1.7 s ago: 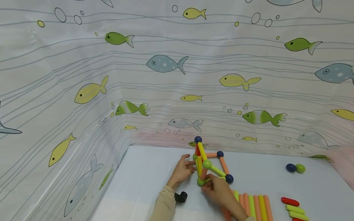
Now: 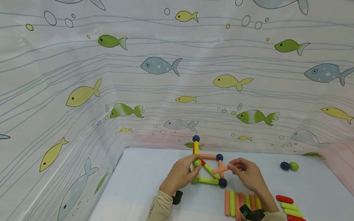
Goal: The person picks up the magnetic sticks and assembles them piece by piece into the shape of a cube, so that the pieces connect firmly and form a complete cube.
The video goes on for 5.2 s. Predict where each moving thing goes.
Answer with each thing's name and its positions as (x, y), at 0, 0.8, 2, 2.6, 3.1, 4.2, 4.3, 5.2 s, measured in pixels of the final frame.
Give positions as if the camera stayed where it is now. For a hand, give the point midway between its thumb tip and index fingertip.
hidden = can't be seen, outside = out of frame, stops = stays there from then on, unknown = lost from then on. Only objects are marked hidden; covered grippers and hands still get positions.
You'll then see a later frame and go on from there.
long orange magnetic stick: (222, 169) (210, 162) (211, 163) stops
dark blue magnetic ball: (285, 166) (285, 166) (285, 166) (283, 167) (297, 163) (266, 159) (266, 159) (247, 158)
green magnetic ball: (294, 166) (294, 166) (294, 166) (294, 166) (294, 166) (294, 166) (294, 166) (243, 157)
right hand: (225, 166) (217, 162) (287, 161) (282, 166) (295, 162) (265, 157) (264, 157) (243, 157)

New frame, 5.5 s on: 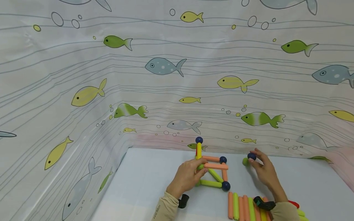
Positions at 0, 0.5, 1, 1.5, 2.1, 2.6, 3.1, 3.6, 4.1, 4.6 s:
dark blue magnetic ball: (252, 157) (235, 164) (232, 165) (233, 168) (233, 168) (233, 169) (233, 169) (233, 170) stops
long orange magnetic stick: (231, 206) (231, 206) (231, 206) (231, 206) (231, 206) (230, 206) (235, 203) (237, 205) (233, 184) (229, 181)
right hand: (248, 156) (231, 165) (228, 167) (228, 167) (227, 199) (226, 202) (228, 203) (228, 204) (226, 183) (222, 180)

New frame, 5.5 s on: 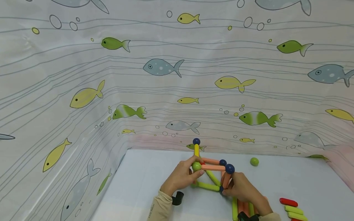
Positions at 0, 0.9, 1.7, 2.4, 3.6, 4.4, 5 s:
long green magnetic stick: (235, 209) (235, 209) (233, 206) (234, 192) (228, 209) stops
short red magnetic stick: (289, 203) (289, 203) (289, 203) (289, 203) (285, 201) (226, 190) (204, 173)
right hand: (220, 190) (228, 195) (232, 196) (240, 191) (282, 203) (224, 190) (202, 174)

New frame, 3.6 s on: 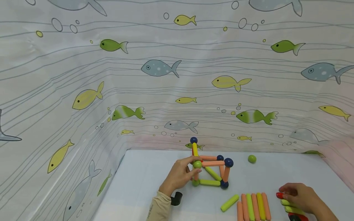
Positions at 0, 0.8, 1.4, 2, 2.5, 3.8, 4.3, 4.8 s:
long green magnetic stick: (230, 203) (230, 203) (230, 203) (227, 205) (225, 206) (213, 180) (213, 181) (215, 187)
short red magnetic stick: (282, 196) (224, 186) (203, 171) stops
right hand: (280, 198) (223, 187) (201, 172) (206, 190) (216, 209) (206, 180) (206, 182) (213, 183)

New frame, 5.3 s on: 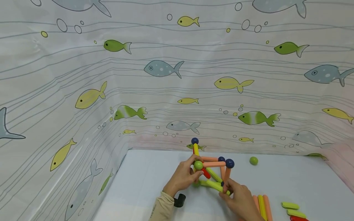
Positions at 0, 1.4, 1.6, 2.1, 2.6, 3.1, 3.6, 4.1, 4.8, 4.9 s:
long orange magnetic stick: (214, 164) (213, 165) (213, 164) (211, 165) (211, 164) (211, 164) (211, 166) (208, 164) (205, 159) (203, 155)
dark blue magnetic ball: (230, 163) (229, 164) (229, 164) (226, 164) (227, 163) (227, 162) (227, 167) (220, 177) (208, 171) (208, 171)
long orange magnetic stick: (227, 175) (227, 174) (227, 173) (226, 174) (226, 172) (226, 175) (225, 179) (215, 188) hidden hidden
long green magnetic stick: (218, 187) (216, 181) (215, 180) (213, 179) (214, 178) (216, 178) (215, 182) (207, 181) hidden hidden
short red magnetic stick: (206, 173) (206, 171) (205, 171) (204, 171) (204, 171) (204, 171) (203, 173) (201, 165) (200, 158) (200, 156)
left hand: (201, 169) (201, 168) (200, 168) (199, 168) (199, 168) (195, 164) (193, 184) (191, 169) (204, 159) (210, 165)
right hand: (219, 194) (215, 185) (213, 184) (212, 182) (215, 182) (222, 182) (220, 190) (209, 199) (209, 195) (218, 195)

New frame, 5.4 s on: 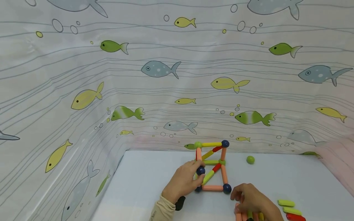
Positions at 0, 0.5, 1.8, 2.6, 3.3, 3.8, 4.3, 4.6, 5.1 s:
green magnetic ball: (251, 160) (251, 160) (251, 160) (251, 160) (251, 160) (249, 167) (238, 172) (232, 173) (231, 169)
long orange magnetic stick: (238, 214) (236, 215) (222, 172) (215, 170) stops
right hand: (230, 206) (229, 206) (225, 172) (219, 166) (243, 161) (241, 169) (231, 174) (225, 174) (224, 169)

